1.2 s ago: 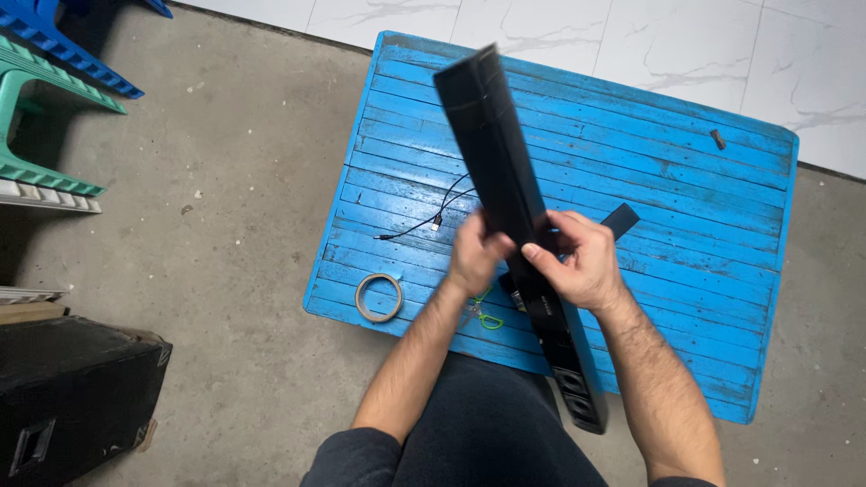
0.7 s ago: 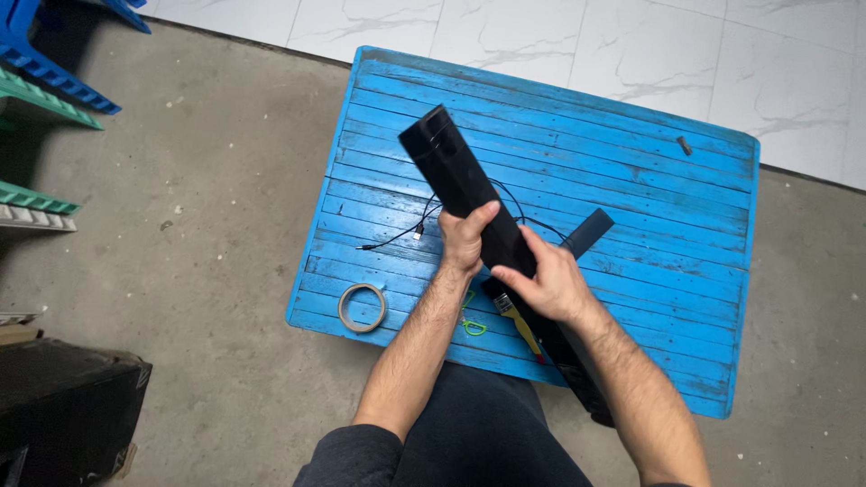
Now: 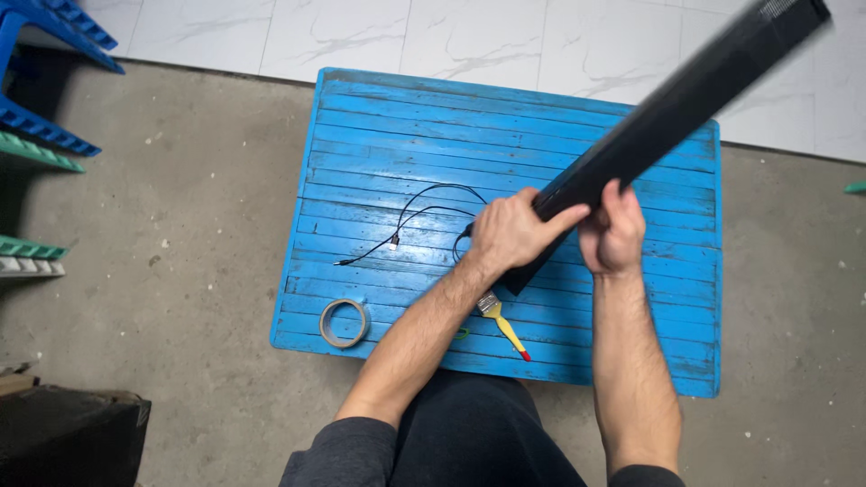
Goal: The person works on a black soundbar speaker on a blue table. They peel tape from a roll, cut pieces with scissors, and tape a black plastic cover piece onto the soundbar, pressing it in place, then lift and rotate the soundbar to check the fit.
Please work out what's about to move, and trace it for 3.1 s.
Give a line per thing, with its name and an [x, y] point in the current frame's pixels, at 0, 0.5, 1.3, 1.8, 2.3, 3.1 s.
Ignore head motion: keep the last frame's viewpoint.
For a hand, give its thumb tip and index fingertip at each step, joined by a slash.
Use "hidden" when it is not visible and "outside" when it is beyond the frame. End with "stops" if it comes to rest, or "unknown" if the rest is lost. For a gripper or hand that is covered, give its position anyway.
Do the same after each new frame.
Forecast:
black soundbar speaker: [595, 176] [563, 233] [479, 233] [487, 238] [497, 230] [490, 229]
left hand: [580, 217]/[535, 208] [566, 261]/[520, 218] [490, 261]/[518, 216] [497, 266]/[525, 223] [491, 263]/[517, 212] [486, 258]/[509, 210]
right hand: [616, 184]/[604, 159] [584, 258]/[591, 222] [541, 231]/[522, 241] [534, 233]/[524, 234] [530, 230]/[532, 226] [544, 222]/[529, 216]

